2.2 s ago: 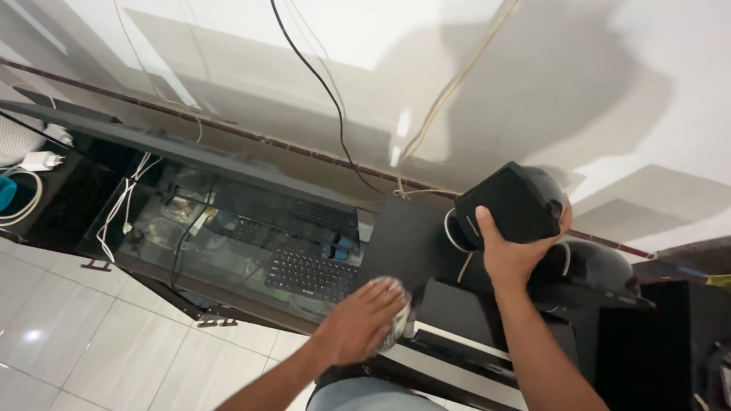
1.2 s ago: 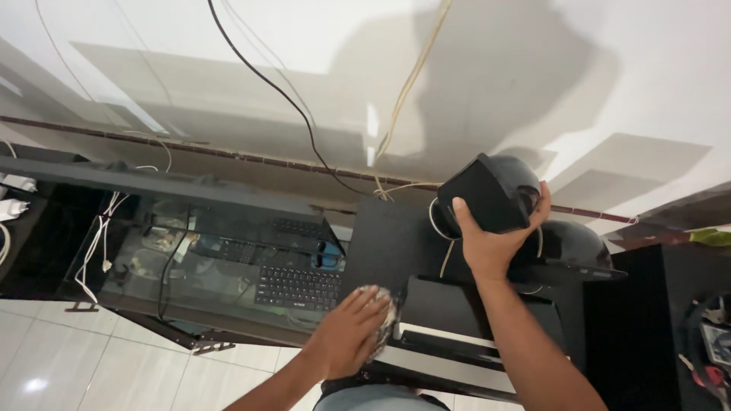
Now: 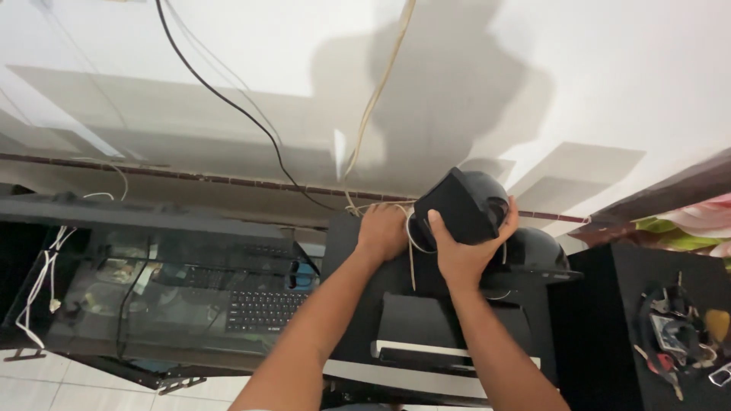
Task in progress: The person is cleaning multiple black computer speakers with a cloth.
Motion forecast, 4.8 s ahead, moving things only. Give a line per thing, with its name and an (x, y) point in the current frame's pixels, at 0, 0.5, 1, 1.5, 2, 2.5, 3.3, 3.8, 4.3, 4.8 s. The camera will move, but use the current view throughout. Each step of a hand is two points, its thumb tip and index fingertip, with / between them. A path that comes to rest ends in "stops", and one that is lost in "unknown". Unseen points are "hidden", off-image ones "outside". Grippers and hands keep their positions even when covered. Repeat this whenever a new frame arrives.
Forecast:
grey patterned cloth: hidden (371, 224) (350, 300) (347, 306) (347, 307) (354, 302) (348, 300) (369, 296) (376, 296) (382, 295)
small rounded black speaker: (460, 209) (459, 211) (443, 214) (377, 207) (371, 231) stops
long black and silver twin-cone speaker: (455, 333) (455, 333) (455, 333) (455, 333) (455, 333) (455, 333) (460, 325) (465, 353) (488, 344) (496, 341)
left hand: (407, 221)/(403, 218) (362, 231)/(365, 208) (345, 324)/(346, 290) (345, 330)/(345, 295) (346, 329)/(346, 295) (348, 327)/(342, 289) (356, 325)/(340, 288) (375, 354)/(372, 296) (453, 358)/(462, 335) (385, 324)/(374, 289)
right hand: (434, 215)/(512, 198) (434, 216)/(510, 195) (418, 220)/(492, 190) (368, 218)/(413, 173) (363, 251)/(390, 195) (393, 282)/(427, 219) (441, 366)/(419, 282) (443, 387)/(435, 293) (480, 377)/(458, 283) (494, 370)/(471, 277)

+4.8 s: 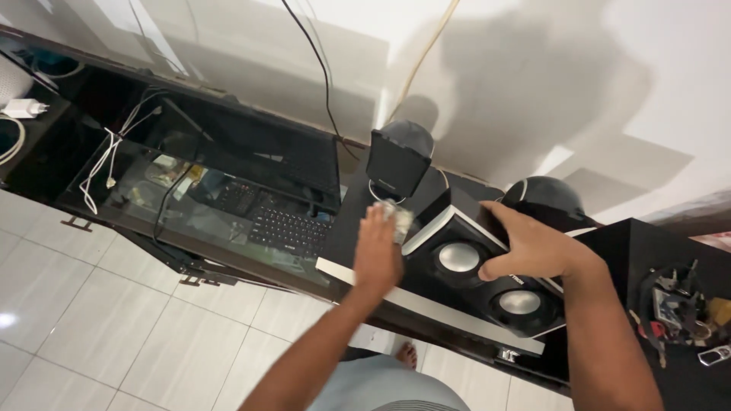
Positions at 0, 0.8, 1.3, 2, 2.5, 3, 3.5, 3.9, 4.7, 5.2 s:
grey patterned cloth: (395, 219) (357, 212) (360, 220) (365, 229) (488, 348) (425, 326) (429, 318) (439, 290) (469, 297) (494, 295)
long black and silver twin-cone speaker: (489, 268) (491, 266) (491, 265) (498, 263) (455, 251) (419, 243) (408, 237) (410, 245) (420, 240) (421, 239)
left hand: (393, 246)/(390, 212) (357, 229)/(355, 203) (488, 287)/(495, 271) (353, 248)/(358, 223) (472, 342)/(493, 338) (405, 309)/(431, 307) (406, 304)/(425, 298) (421, 285)/(436, 269) (461, 288)/(479, 215) (454, 287)/(482, 224)
right hand: (483, 275)/(480, 205) (487, 273)/(480, 205) (490, 273)/(485, 204) (494, 266)/(485, 209) (444, 267)/(451, 193) (399, 265)/(405, 195) (385, 259)/(393, 189) (433, 302)/(445, 262) (471, 311)/(484, 278) (509, 303)/(513, 277)

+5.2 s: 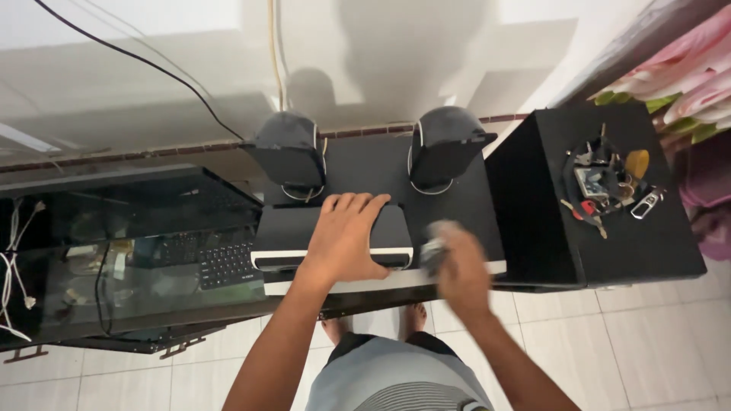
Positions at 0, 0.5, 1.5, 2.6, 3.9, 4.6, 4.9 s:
grey patterned cloth: (433, 253) (463, 219) (326, 174) (369, 201) (457, 221) (454, 236) (409, 239)
small rounded black speaker: (445, 147) (445, 147) (445, 147) (445, 147) (445, 147) (418, 134) (363, 104)
long black and silver twin-cone speaker: (332, 239) (327, 240) (317, 248) (308, 244) (325, 239) stops
left hand: (384, 271)/(384, 196) (403, 260)/(374, 192) (295, 202)/(316, 207) (297, 199)/(311, 206) (394, 191)/(368, 150) (432, 146)/(404, 104) (368, 108)/(355, 89)
right hand: (450, 254)/(442, 229) (476, 232)/(473, 203) (335, 178)/(338, 164) (378, 195)/(381, 191) (469, 229)/(477, 222) (457, 253)/(465, 240) (420, 257)/(403, 228)

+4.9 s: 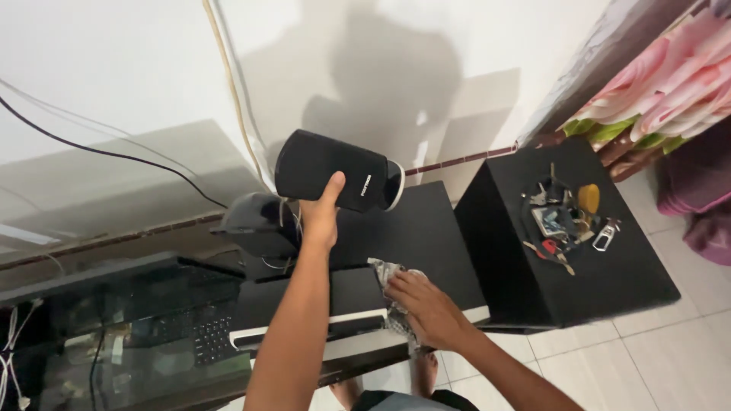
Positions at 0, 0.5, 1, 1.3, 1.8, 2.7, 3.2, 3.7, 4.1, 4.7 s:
grey patterned cloth: (396, 295) (379, 230) (357, 217) (362, 222) (372, 217) (395, 224) (395, 227) (428, 246) (403, 239) (417, 193)
left hand: (339, 177)/(327, 160) (343, 177)/(327, 165) (341, 171)/(325, 162) (336, 170)/(316, 159) (345, 170)/(325, 159) (346, 171)/(311, 160) (347, 173)/(313, 160) (344, 171)/(315, 159) (341, 170)/(311, 160) (336, 169)/(319, 158)
right hand: (410, 312)/(390, 284) (377, 223)/(373, 211) (349, 233)/(333, 217) (368, 226)/(367, 204) (375, 222)/(371, 208) (387, 256)/(370, 245) (396, 247)/(422, 199) (412, 232)/(414, 234) (402, 257)/(399, 228) (422, 199)/(420, 181)

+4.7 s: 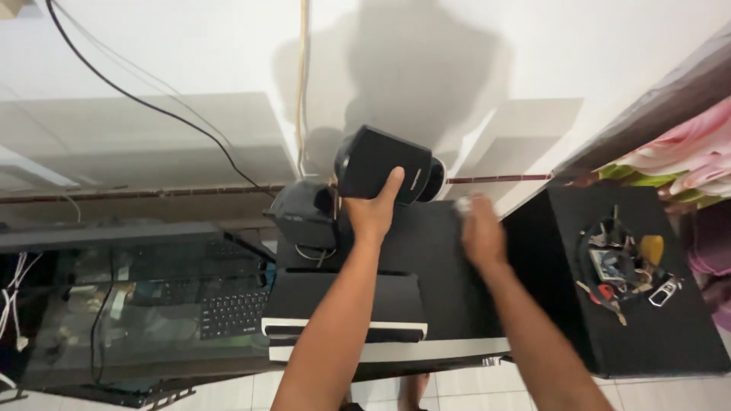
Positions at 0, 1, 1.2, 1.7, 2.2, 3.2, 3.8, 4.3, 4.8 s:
grey patterned cloth: (465, 207) (407, 231) (413, 234) (393, 253) (492, 236) (437, 281) (482, 266) (506, 280) (459, 293)
right hand: (469, 214)/(471, 195) (418, 241)/(410, 220) (424, 242)/(416, 228) (413, 259)/(406, 241) (506, 261)/(509, 243) (436, 300)/(438, 273) (483, 269)/(488, 251) (500, 279)/(501, 262) (460, 300)/(458, 284)

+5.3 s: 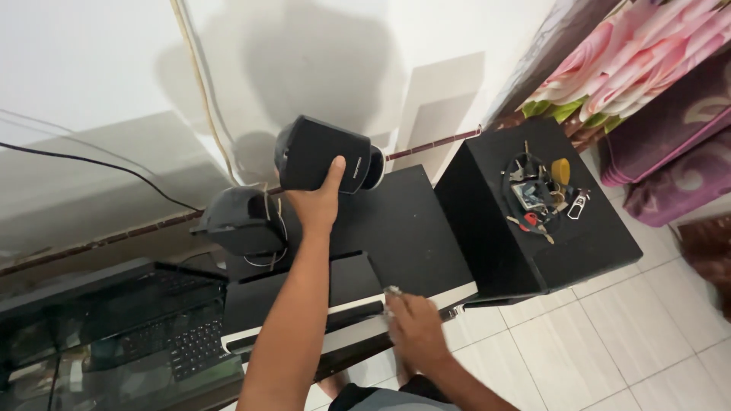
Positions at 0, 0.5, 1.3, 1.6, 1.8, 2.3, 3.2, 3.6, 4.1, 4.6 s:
grey patterned cloth: (392, 303) (478, 286) (465, 284) (441, 199) (424, 172) (411, 184) (379, 159) (378, 168) (372, 152) (371, 155)
small rounded black speaker: (327, 156) (341, 161) (385, 190) (389, 191) (380, 195) (378, 191) (366, 188) (362, 189) (364, 188) (367, 186)
left hand: (339, 159)/(304, 145) (356, 167)/(304, 149) (398, 209)/(360, 157) (399, 221)/(373, 159) (384, 226)/(365, 159) (374, 220)/(365, 153) (371, 179)/(345, 165) (370, 183)/(334, 160) (371, 181)/(352, 160) (368, 183)/(345, 155)
right hand: (396, 302)/(394, 290) (480, 287)/(484, 267) (475, 270)/(473, 254) (453, 185)/(447, 167) (437, 155)/(433, 137) (423, 163)/(410, 152) (387, 176)/(377, 155) (388, 184)/(386, 168) (389, 168)/(374, 150) (387, 159)/(370, 147)

